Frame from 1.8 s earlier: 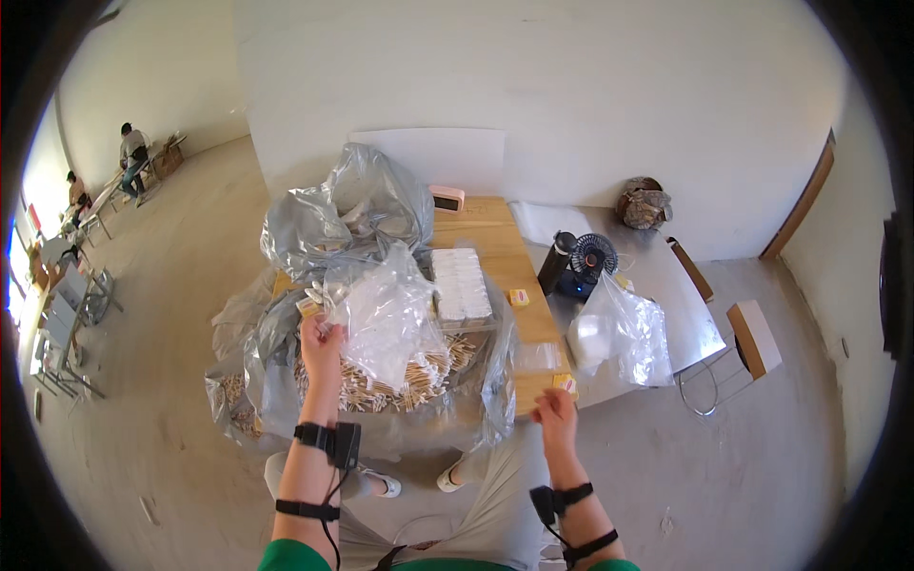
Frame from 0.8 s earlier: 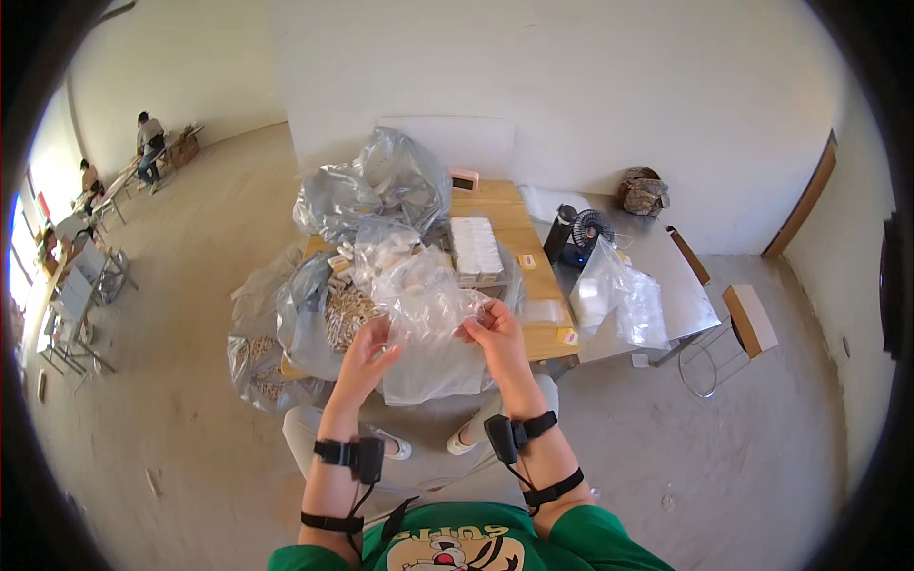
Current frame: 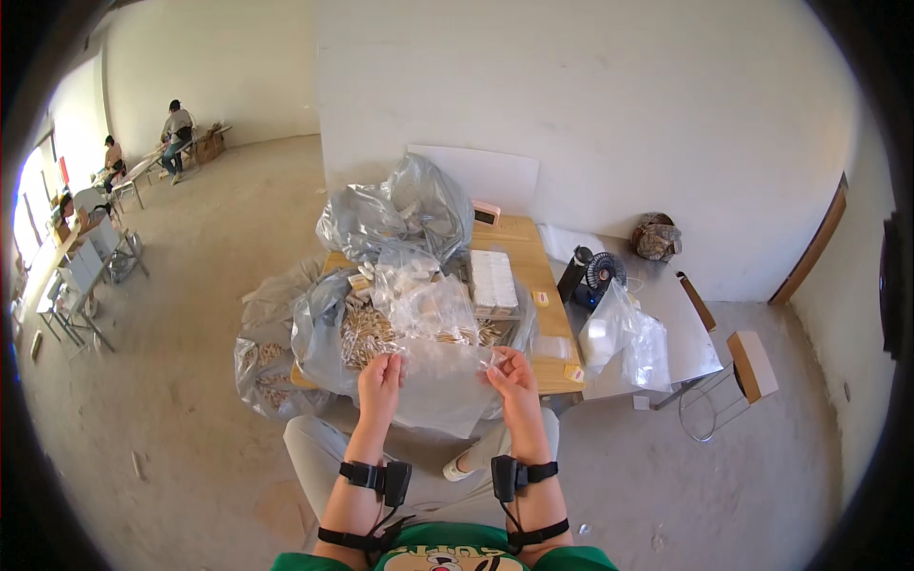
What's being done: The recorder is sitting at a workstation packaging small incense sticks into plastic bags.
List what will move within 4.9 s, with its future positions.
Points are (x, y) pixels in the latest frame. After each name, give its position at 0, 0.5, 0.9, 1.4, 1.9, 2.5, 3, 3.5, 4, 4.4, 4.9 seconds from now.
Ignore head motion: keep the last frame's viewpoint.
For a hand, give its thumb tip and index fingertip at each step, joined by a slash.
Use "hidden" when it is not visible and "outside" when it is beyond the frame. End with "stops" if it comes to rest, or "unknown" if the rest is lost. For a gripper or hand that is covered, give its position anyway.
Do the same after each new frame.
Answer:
clear plastic bag: (444, 380) (448, 395) (429, 402) (425, 417) (432, 408) (443, 391) (426, 388) (437, 391) (438, 400) (434, 401) (473, 393)
left hand: (397, 355)/(404, 366) (402, 356)/(400, 365) (420, 369)/(416, 365) (433, 390)/(423, 377) (415, 381)/(405, 377) (401, 356)/(400, 369) (376, 352)/(387, 366) (438, 374)/(433, 362) (446, 391)/(438, 384) (428, 403)/(423, 400) (426, 421)/(420, 413)
right hand: (493, 364)/(495, 358) (514, 355)/(508, 362) (480, 357)/(484, 348) (450, 372)/(449, 370) (466, 382)/(469, 381) (494, 375)/(495, 377) (474, 377)/(474, 377) (451, 390)/(453, 384) (455, 391)/(459, 386) (450, 411)/(451, 382) (525, 376)/(525, 371)

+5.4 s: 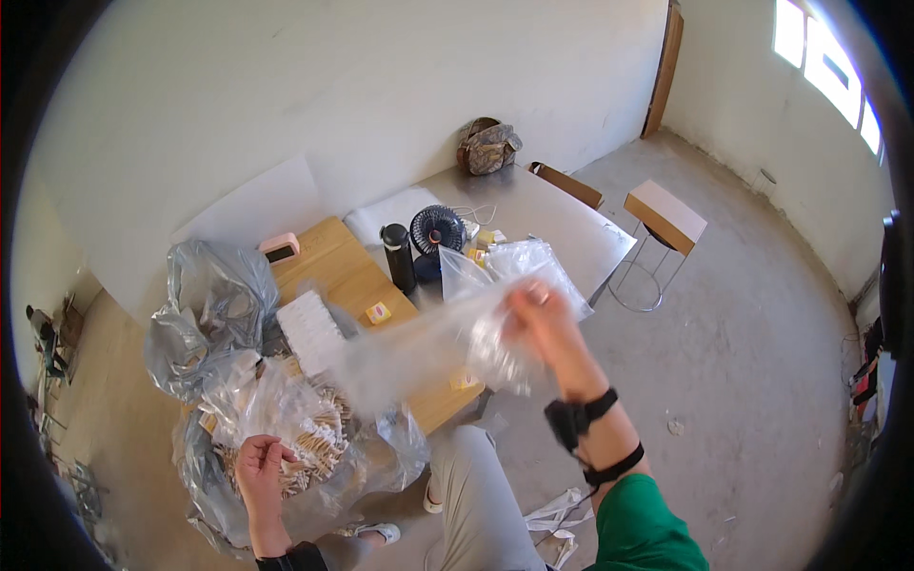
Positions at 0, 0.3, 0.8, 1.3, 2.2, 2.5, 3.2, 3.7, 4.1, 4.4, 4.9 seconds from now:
clear plastic bag: (436, 343) (555, 244) (550, 284) (529, 283) stops
clear plastic bag: (278, 411) (278, 411) (278, 411) (278, 411) (267, 422) (311, 462) (323, 512) (331, 514) (325, 520) (322, 509) (323, 475)
left hand: (277, 445)/(276, 441) (328, 470)/(330, 469) (331, 476)/(334, 476) (325, 473)/(325, 472) (255, 449)/(243, 442) (284, 497)/(263, 485) (251, 529)/(246, 527) (268, 524)/(270, 526) (237, 532)/(243, 533) (234, 530)/(239, 524) (278, 530)/(277, 529)
right hand: (515, 296)/(510, 301) (570, 267)/(569, 269) (582, 312)/(583, 306) (576, 294)/(587, 290) (446, 409)/(447, 393) (333, 428)/(334, 416) (364, 453)/(370, 462) (352, 461)/(362, 465) (369, 450)/(369, 459) (370, 444)/(370, 449) (402, 420)/(398, 429)

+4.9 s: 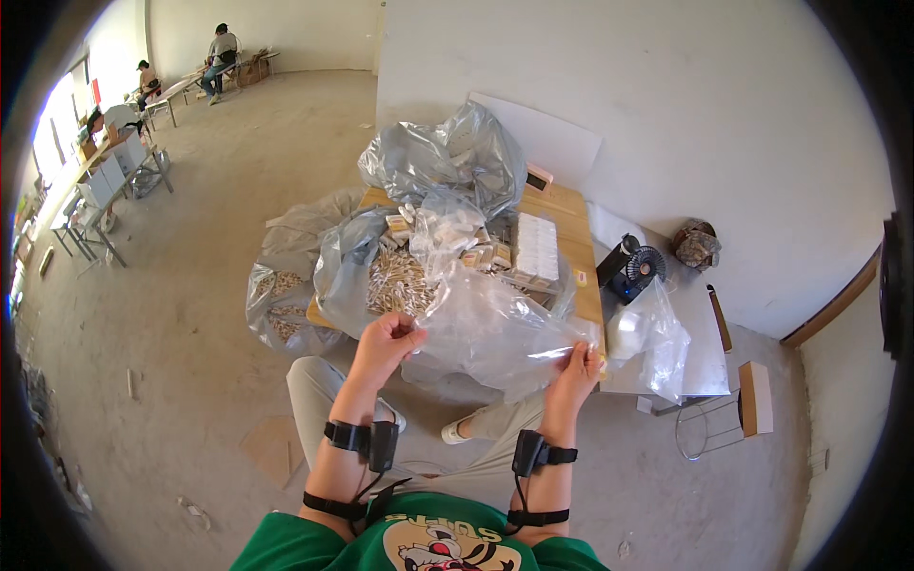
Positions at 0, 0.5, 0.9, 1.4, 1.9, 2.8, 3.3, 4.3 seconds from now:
clear plastic bag: (493, 331) (461, 343) (458, 340) (478, 341) (474, 346) (466, 345) (454, 324) (466, 359)
left hand: (424, 334)/(419, 333) (426, 319)/(424, 313) (415, 306)/(415, 299) (445, 304)/(442, 307) (427, 345)/(418, 338) (388, 284)/(387, 301) (364, 276)/(363, 294) (435, 323)/(429, 337)
right hand: (582, 343)/(574, 346) (502, 323)/(513, 301) (511, 310)/(512, 316) (541, 304)/(554, 305) (538, 298)/(536, 304) (569, 310)/(561, 323) (536, 332)/(536, 344) (519, 362)/(534, 367)

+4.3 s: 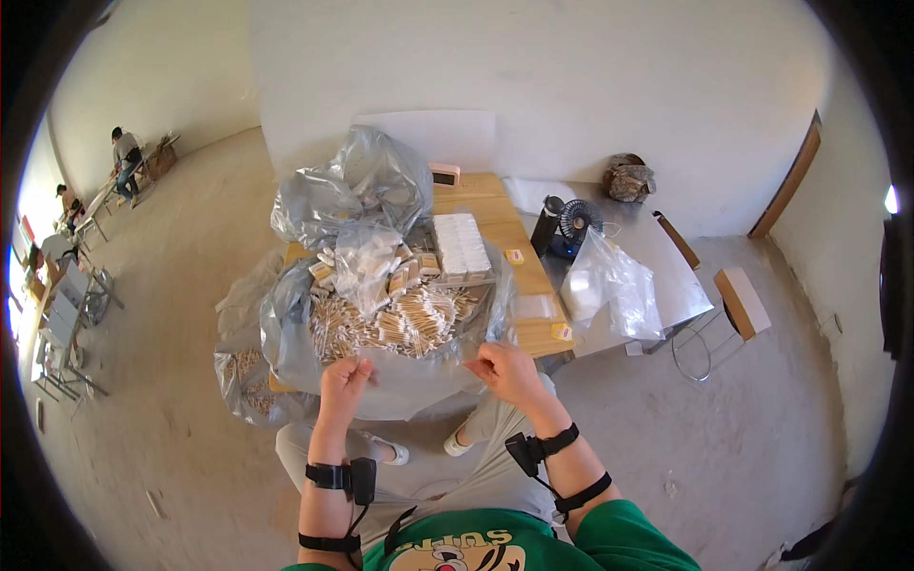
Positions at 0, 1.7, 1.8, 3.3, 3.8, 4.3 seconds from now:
clear plastic bag: (414, 383) (432, 346) (435, 350) (620, 280) (620, 280) hidden
clear plastic bag: (366, 263) (366, 263) (366, 263) (366, 263) (366, 263) (359, 281)
left hand: (370, 360)/(372, 374) (371, 378)/(374, 388) (372, 379)/(374, 389) (387, 368)/(385, 360) (337, 293)/(324, 296) (336, 313)/(336, 306)
right hand: (466, 367)/(484, 366) (507, 342)/(499, 343) (502, 350)/(494, 351) (618, 340)/(626, 340) (496, 366)/(498, 361) (460, 330)/(464, 319)

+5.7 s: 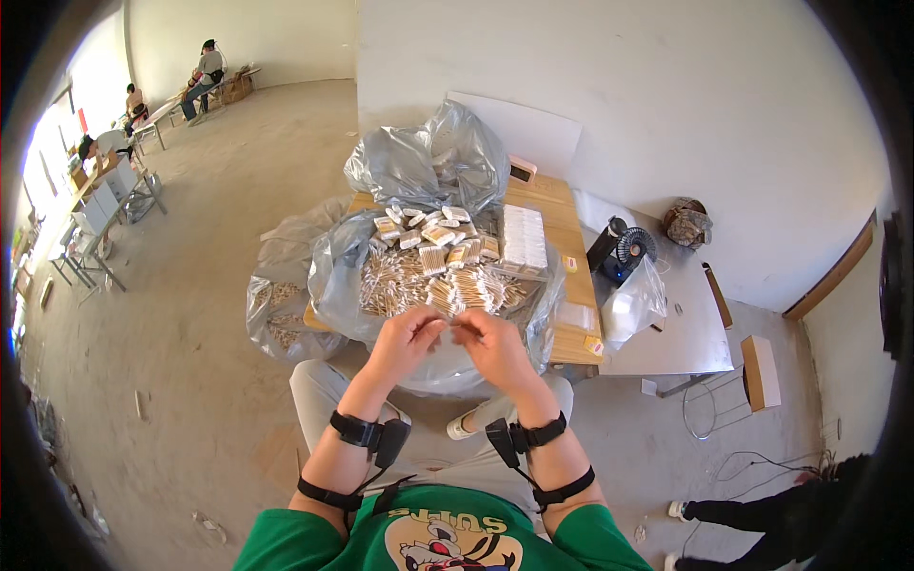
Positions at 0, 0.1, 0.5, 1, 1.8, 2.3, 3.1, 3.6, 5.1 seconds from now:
clear plastic bag: (446, 363) (449, 352) (455, 347) (442, 356) (483, 395) (512, 368) (547, 385) (687, 345) (651, 320)
left hand: (441, 328)/(438, 324) (438, 332)/(435, 324) (409, 322)/(411, 317) (416, 318)/(419, 321) (469, 348)/(457, 344) (443, 343)/(436, 338) (503, 335)/(494, 344) (677, 292)/(678, 278) (413, 295)/(405, 278)
right hand: (457, 336)/(460, 319) (465, 331)/(466, 321) (512, 310)/(510, 311) (488, 329)/(501, 306) (538, 331)/(535, 336) (586, 336)/(579, 336) (583, 411)/(575, 414) (672, 393)/(671, 390) (483, 311)/(495, 294)

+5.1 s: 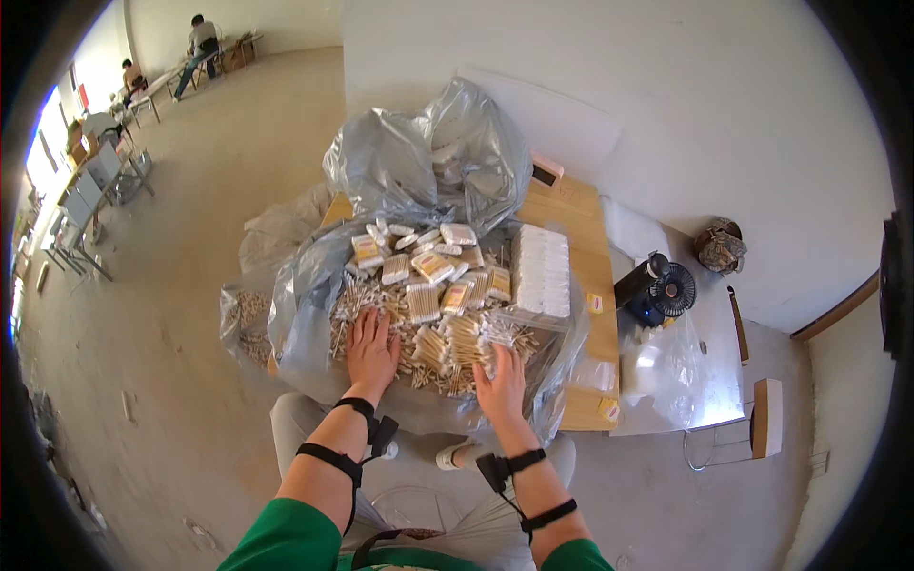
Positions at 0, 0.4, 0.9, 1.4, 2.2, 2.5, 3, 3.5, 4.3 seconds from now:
small clear packet of sticks: (424, 301) (424, 301) (431, 305) (436, 383) (433, 439) (433, 441) (447, 440) (445, 417) (427, 373)
left hand: (396, 337)/(387, 315) (396, 336)/(386, 312) (400, 342)/(388, 316) (432, 373)/(423, 375) (433, 415)/(430, 426) (433, 423)/(432, 429) (436, 439)/(427, 437) (424, 418)/(406, 403) (419, 359)/(414, 358)
right hand: (480, 367)/(497, 347) (429, 337)/(438, 304) (436, 314)/(444, 294) (455, 373)/(457, 359) (446, 442)/(439, 434) (444, 442)/(440, 433) (468, 428)/(466, 421) (482, 412)/(480, 404) (437, 353)/(439, 353)

